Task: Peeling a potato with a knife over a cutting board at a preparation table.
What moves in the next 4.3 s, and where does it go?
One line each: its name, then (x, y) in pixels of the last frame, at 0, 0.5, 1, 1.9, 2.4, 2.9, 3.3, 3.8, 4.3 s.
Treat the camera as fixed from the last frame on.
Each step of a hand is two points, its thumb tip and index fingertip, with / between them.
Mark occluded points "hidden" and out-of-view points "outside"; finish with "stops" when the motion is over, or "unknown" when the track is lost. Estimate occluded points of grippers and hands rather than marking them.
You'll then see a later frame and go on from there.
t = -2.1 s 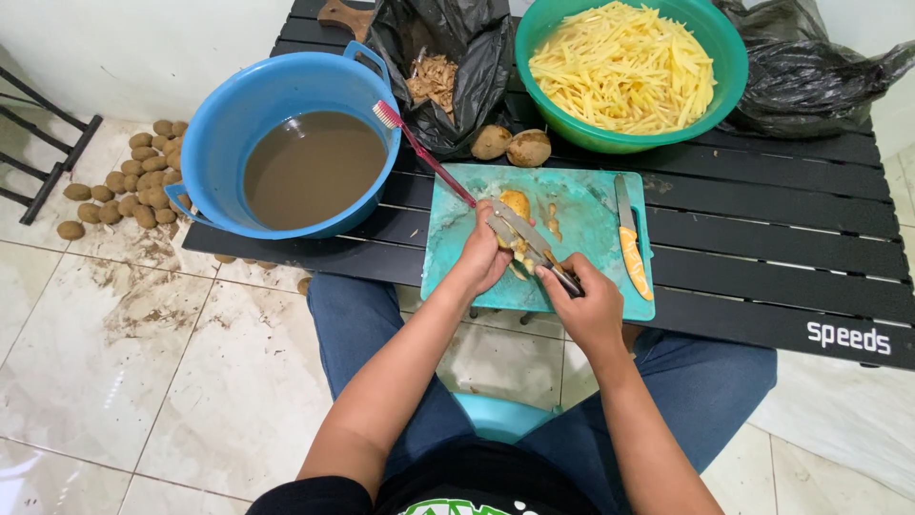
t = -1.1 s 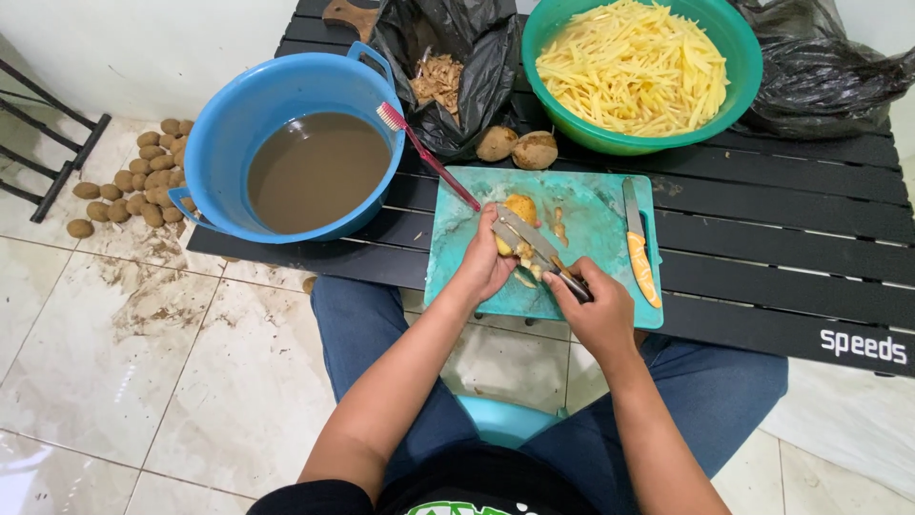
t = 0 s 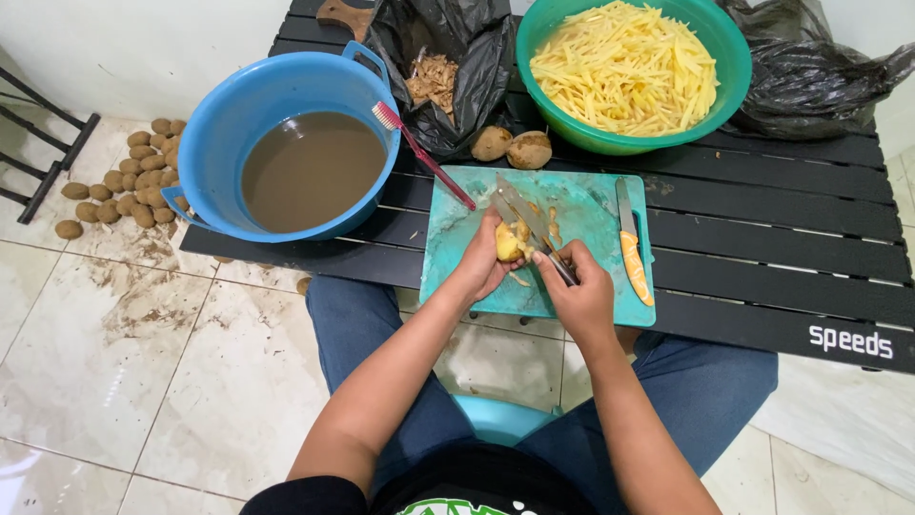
partly peeled potato: (512, 237) (500, 230) (509, 231) (513, 239) (519, 244) (511, 226) (512, 218) (510, 225) (513, 235)
steel peeler knife with dark handle: (535, 232) (533, 235) (552, 223) (545, 223) (548, 221) (556, 230) (535, 254) (544, 251) (544, 246)
left hand: (505, 207)/(521, 219) (486, 202)/(503, 210) (496, 209)/(509, 210) (504, 219)/(512, 214) (508, 227)/(519, 218) (499, 208)/(519, 211) (497, 205)/(517, 207) (495, 211)/(502, 203) (499, 217)/(503, 207)
right hand: (538, 256)/(555, 269) (536, 261)/(554, 273) (561, 246)/(574, 259) (553, 250)/(566, 268) (560, 244)/(568, 260) (566, 252)/(577, 265) (542, 282)/(562, 288) (550, 277)/(570, 286) (551, 273)/(573, 284)

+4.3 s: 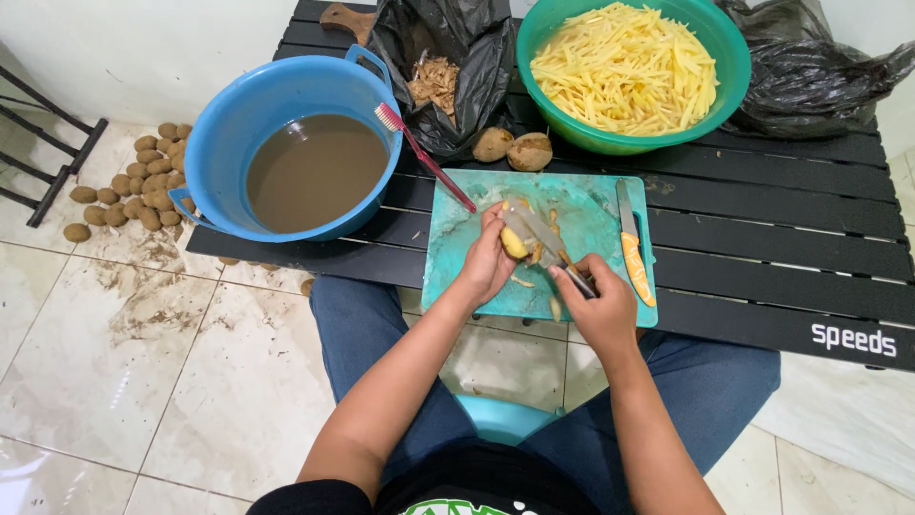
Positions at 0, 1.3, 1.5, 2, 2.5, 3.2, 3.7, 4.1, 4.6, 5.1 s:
partly peeled potato: (515, 235) (517, 240) (527, 242) (514, 224) (513, 223) (527, 239) (523, 239) (524, 246) (534, 247) (523, 247)
steel peeler knife with dark handle: (546, 245) (538, 230) (554, 216) (546, 253) (543, 254) (570, 222) (556, 251) (554, 248) (574, 228) (560, 246)
left hand: (501, 217)/(505, 207) (507, 221)/(513, 215) (517, 224)/(526, 210) (498, 212)/(511, 206) (494, 212)/(510, 211) (512, 220)/(527, 215) (508, 219)/(523, 213) (510, 224)/(523, 209) (526, 232)/(546, 215) (516, 223)/(530, 216)
right hand: (553, 272)/(574, 283) (547, 258)/(564, 269) (564, 237)/(575, 249) (552, 280)/(574, 288) (550, 283)/(571, 291) (581, 248)/(591, 261) (564, 280)/(583, 289) (564, 275)/(582, 285) (588, 258)/(600, 271) (567, 271)/(583, 283)

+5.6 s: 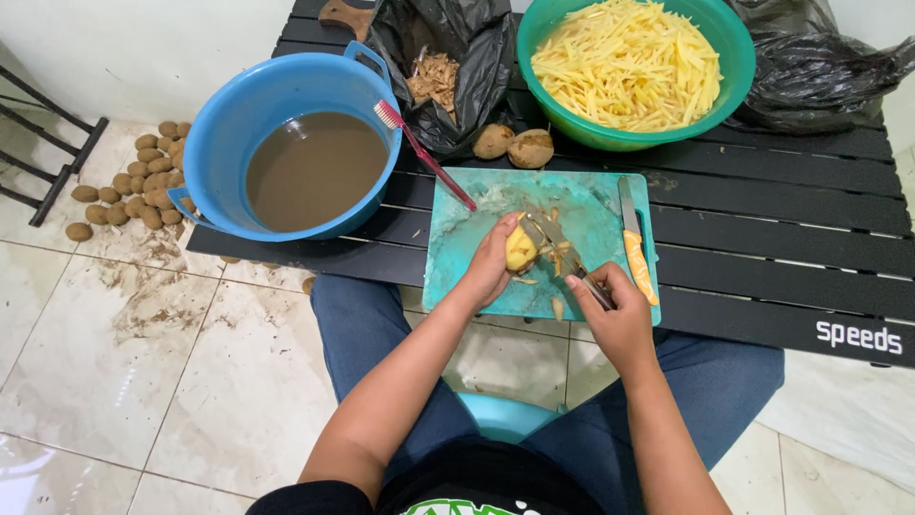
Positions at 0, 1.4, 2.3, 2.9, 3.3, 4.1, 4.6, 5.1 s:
steel peeler knife with dark handle: (562, 256) (554, 257) (554, 261) (553, 247) (568, 220) (557, 243) (560, 233) (572, 213)
left hand: (515, 216)/(531, 212) (507, 214)/(508, 217) (503, 209)/(511, 220) (515, 219)/(514, 222) (526, 222)/(530, 216) (513, 222)/(522, 209) (521, 217)/(538, 217) (527, 222)/(548, 213)
right hand: (571, 277)/(584, 291) (563, 286)/(583, 295) (561, 287)/(582, 296) (562, 276)/(580, 287) (580, 249)/(592, 262) (565, 270)/(583, 283) (566, 256)/(584, 270) (580, 239)/(596, 252)

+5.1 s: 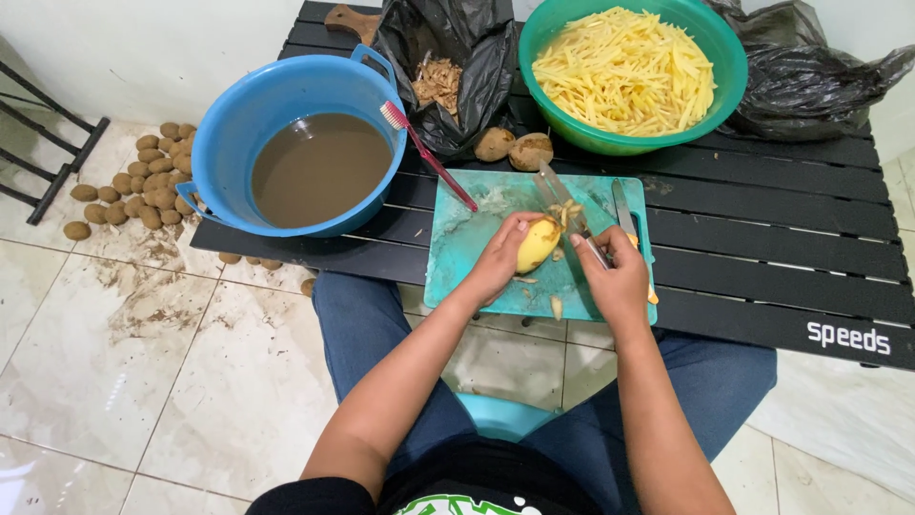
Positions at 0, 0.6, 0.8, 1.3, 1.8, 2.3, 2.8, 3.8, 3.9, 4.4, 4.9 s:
partly peeled potato: (538, 245) (527, 245) (528, 244) (527, 237) (515, 228) (517, 225) (517, 236) (516, 229) stops
steel peeler knife with dark handle: (569, 215) (555, 246) (556, 242) (559, 241) (551, 258) (541, 255) (556, 231) (544, 248) stops
left hand: (526, 222)/(546, 213) (509, 224)/(519, 208) (509, 224)/(523, 210) (508, 219)/(520, 207) (495, 208)/(523, 222) (502, 207)/(528, 227) (506, 210)/(528, 232) stops
right hand: (577, 240)/(593, 252) (562, 274)/(582, 287) (564, 271)/(584, 283) (569, 265)/(581, 279) (556, 287)/(576, 299) (546, 281)/(568, 295) (560, 256)/(579, 268) (549, 274)/(569, 283) stops

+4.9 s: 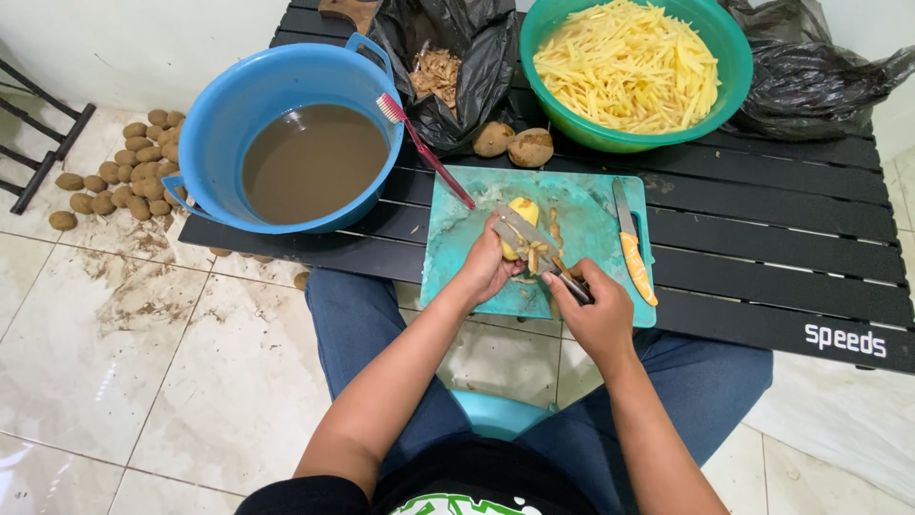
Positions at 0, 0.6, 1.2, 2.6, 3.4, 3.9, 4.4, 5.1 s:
partly peeled potato: (519, 225) (520, 234) (515, 226) (522, 230) (508, 223) (560, 271) (553, 262) (559, 270)
steel peeler knife with dark handle: (540, 250) (542, 234) (542, 248) (548, 255) (586, 225) (571, 233) (579, 235) (586, 227)
left hand: (499, 207)/(524, 231) (506, 209)/(528, 231) (497, 211)/(520, 231) (505, 210)/(530, 235) (514, 216)/(508, 215) (566, 294)/(571, 245) (563, 284)/(557, 232) (563, 295)/(565, 246)
right hand: (546, 280)/(569, 289) (547, 263)/(568, 273) (546, 273)/(566, 281) (554, 281)/(576, 288) (594, 270)/(608, 265) (588, 274)/(598, 257) (591, 276)/(602, 265) (593, 272)/(607, 261)

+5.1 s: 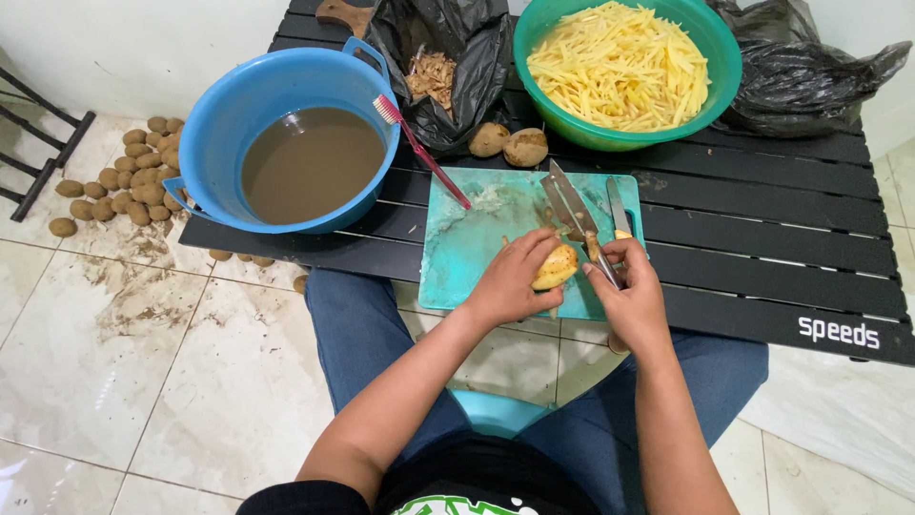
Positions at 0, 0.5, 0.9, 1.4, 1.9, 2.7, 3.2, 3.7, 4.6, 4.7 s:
partly peeled potato: (555, 266) (558, 271) (562, 275) (564, 280) (560, 272) (542, 261) (490, 227) (464, 215) stops
steel peeler knife with dark handle: (580, 223) (576, 230) (578, 223) (576, 223) (593, 216) (580, 226) (598, 238) (546, 305) (555, 260) (568, 258)
left hand: (559, 291)/(560, 242) (560, 294)/(568, 244) (562, 298)/(571, 250) (560, 303)/(576, 259) (557, 299)/(566, 249) (557, 289)/(549, 233) (501, 235)/(484, 208) (470, 214)/(459, 199) stops
right hand: (588, 268)/(602, 256) (588, 271)/(598, 256) (592, 265)/(604, 253) (591, 264)/(602, 249) (604, 255)/(620, 239) (591, 261)/(598, 249) (598, 276)/(612, 261) (581, 324)/(573, 326) (568, 291)/(576, 284) (581, 288)/(589, 282)

